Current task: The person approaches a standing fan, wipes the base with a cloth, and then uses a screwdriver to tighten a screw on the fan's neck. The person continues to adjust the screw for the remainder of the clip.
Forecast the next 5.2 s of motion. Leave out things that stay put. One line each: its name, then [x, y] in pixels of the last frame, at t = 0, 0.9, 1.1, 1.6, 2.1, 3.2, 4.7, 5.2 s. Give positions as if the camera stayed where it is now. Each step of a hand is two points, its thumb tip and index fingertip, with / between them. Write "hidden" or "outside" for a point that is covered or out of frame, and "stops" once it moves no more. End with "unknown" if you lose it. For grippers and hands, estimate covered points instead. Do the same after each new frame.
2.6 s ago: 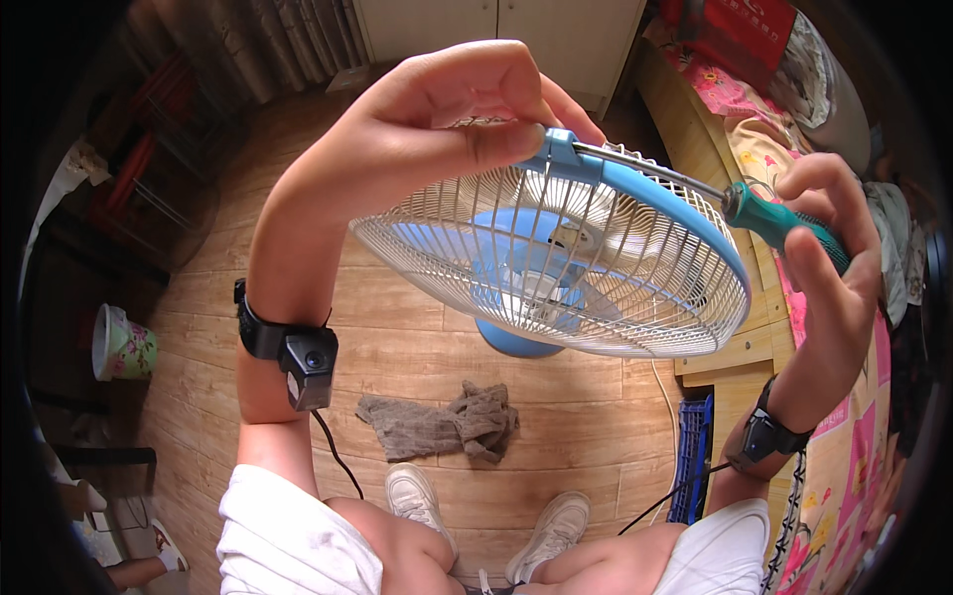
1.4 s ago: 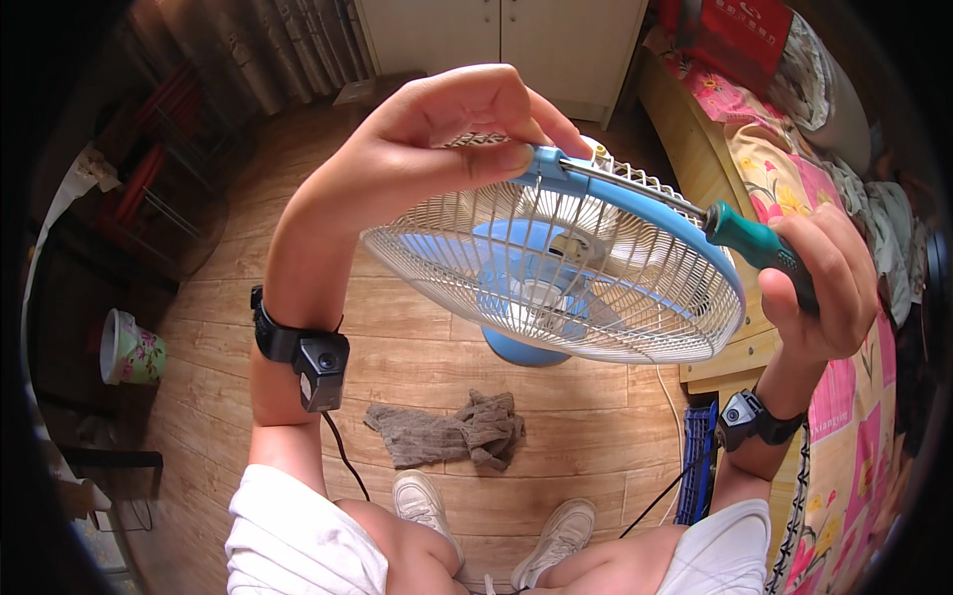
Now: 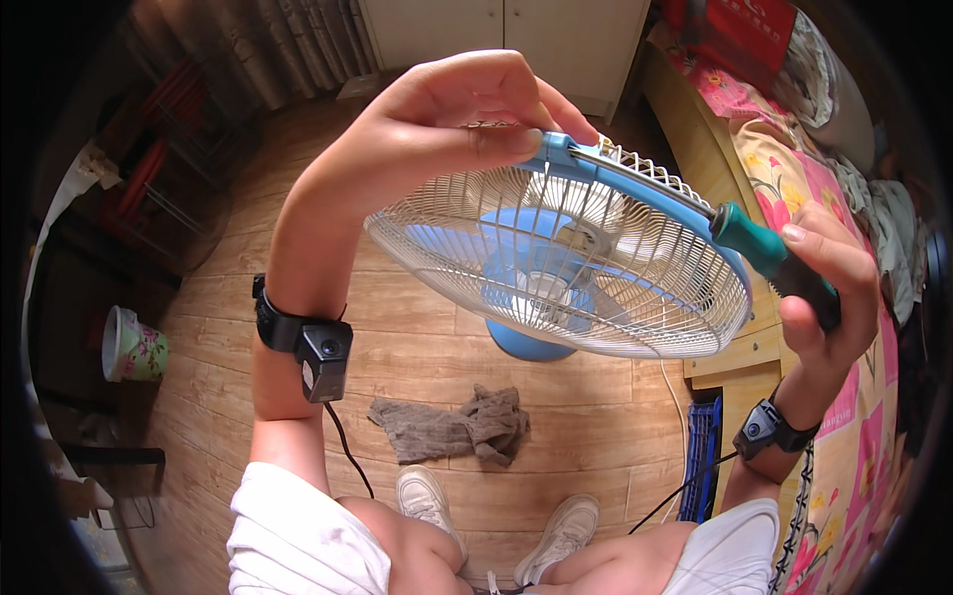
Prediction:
green-handled screwdriver: [731, 226] [739, 221] [741, 207] [744, 197] [731, 206] [735, 195] [744, 213] [733, 200]
right hand: [779, 318]/[794, 232] [803, 275]/[824, 235] [791, 286]/[830, 216] [848, 252]/[806, 199] [811, 235]/[780, 217] [813, 239]/[792, 176] [900, 255]/[782, 199] [829, 198]/[785, 257]

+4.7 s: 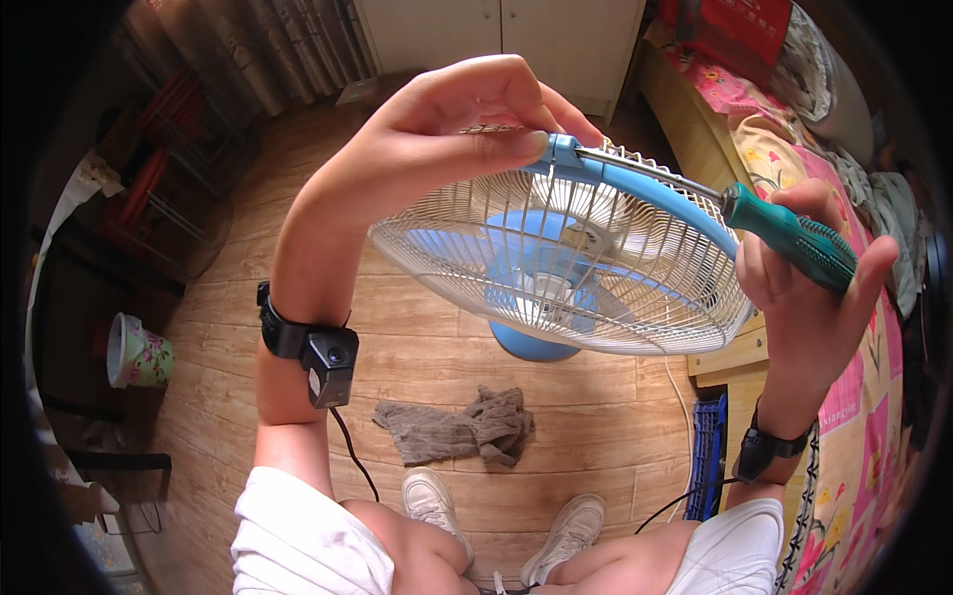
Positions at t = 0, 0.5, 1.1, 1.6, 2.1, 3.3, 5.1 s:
left hand: [531, 145]/[559, 132] [534, 147]/[557, 141] [525, 146]/[554, 128] [537, 147]/[560, 136] [552, 141]/[555, 143] [533, 140]/[553, 134] [532, 143]/[572, 122]
right hand: [900, 246]/[778, 192] [827, 190]/[784, 252] [804, 267]/[805, 211] [783, 236]/[821, 222] [827, 212]/[779, 205] [765, 259]/[825, 217] [826, 238]/[781, 186]

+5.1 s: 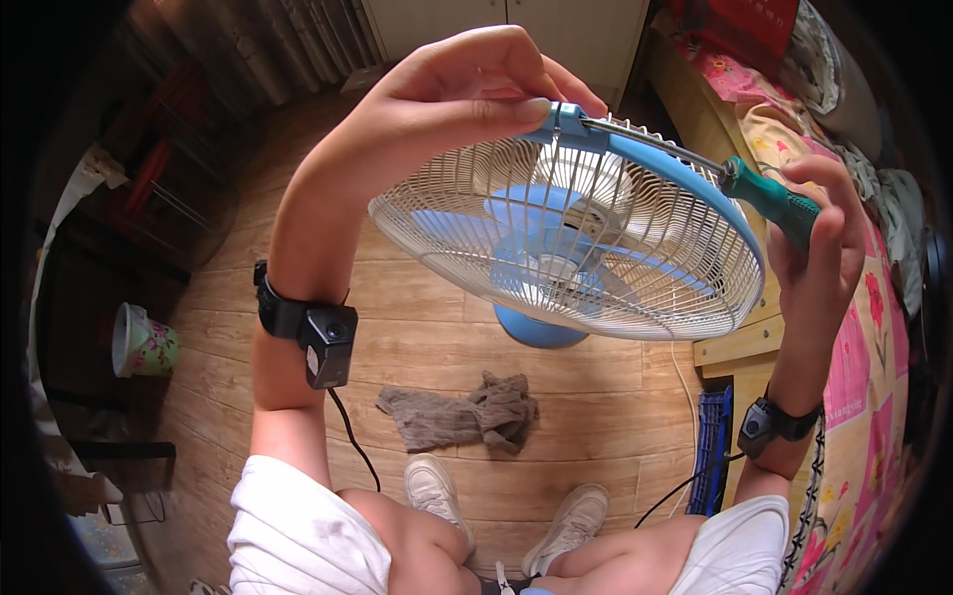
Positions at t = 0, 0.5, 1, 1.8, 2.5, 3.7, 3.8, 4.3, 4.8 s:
green-handled screwdriver: [739, 178] [731, 190] [740, 174] [743, 169] [727, 165] [726, 152] [727, 152] [726, 157] [723, 164]
left hand: [533, 115]/[573, 94] [522, 114]/[560, 97] stops
right hand: [835, 216]/[788, 165] [804, 262]/[809, 201] [772, 218]/[832, 173] [839, 196]/[819, 170] [778, 210]/[809, 167] [806, 188]/[787, 151] [800, 197]/[794, 153] [778, 206]/[812, 203] [782, 223]/[804, 198]

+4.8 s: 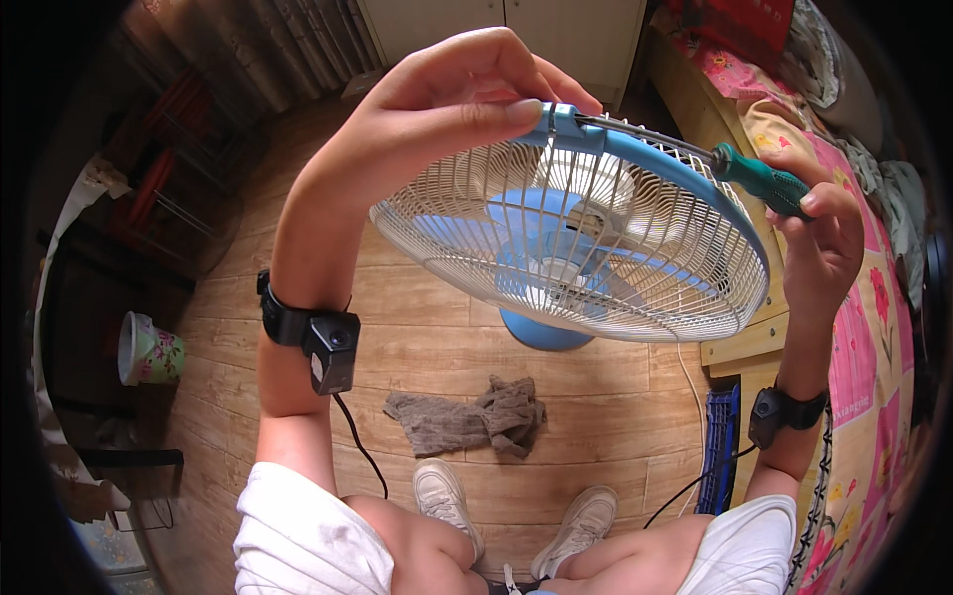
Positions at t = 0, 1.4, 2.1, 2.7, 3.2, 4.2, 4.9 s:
right hand: [787, 222]/[808, 196] [802, 218]/[808, 164] [807, 231]/[829, 162] [846, 179]/[794, 152] [840, 217]/[840, 160] [838, 213]/[806, 152] [804, 210]/[813, 156]

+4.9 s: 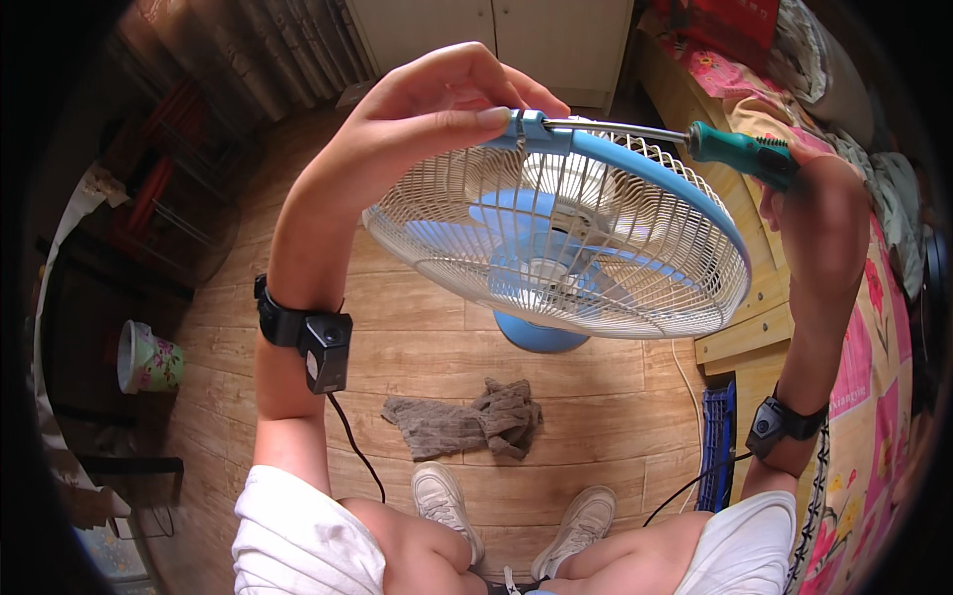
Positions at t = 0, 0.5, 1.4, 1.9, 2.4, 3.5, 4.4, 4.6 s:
green-handled screwdriver: [704, 143] [703, 151] [708, 144] [713, 142] [713, 133] [715, 136] [712, 160] [710, 155]
right hand: [781, 199]/[787, 145] [821, 174]/[767, 162] [778, 208]/[797, 162] [837, 186]/[789, 148] [805, 186]/[828, 123] [826, 186]/[828, 128] [830, 210]/[795, 143] [831, 204]/[795, 152]

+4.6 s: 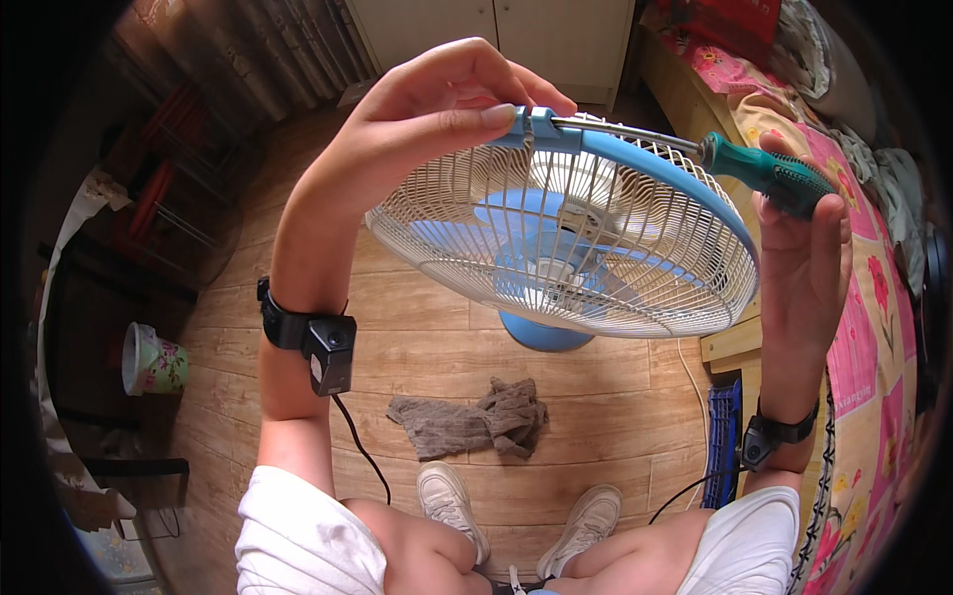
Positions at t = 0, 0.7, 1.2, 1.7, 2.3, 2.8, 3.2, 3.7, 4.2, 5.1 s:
green-handled screwdriver: [718, 153] [723, 139] [715, 131] [716, 148] [722, 144] [717, 145] [714, 138] [712, 130] [716, 138] [717, 139]
right hand: [840, 204]/[803, 150] [808, 198]/[837, 133] [818, 179]/[787, 129] [806, 176]/[774, 136] [803, 206]/[790, 127] [821, 178]/[769, 125] [804, 178]/[802, 127] [811, 177]/[797, 125] [805, 186]/[801, 142] [826, 186]/[790, 131]

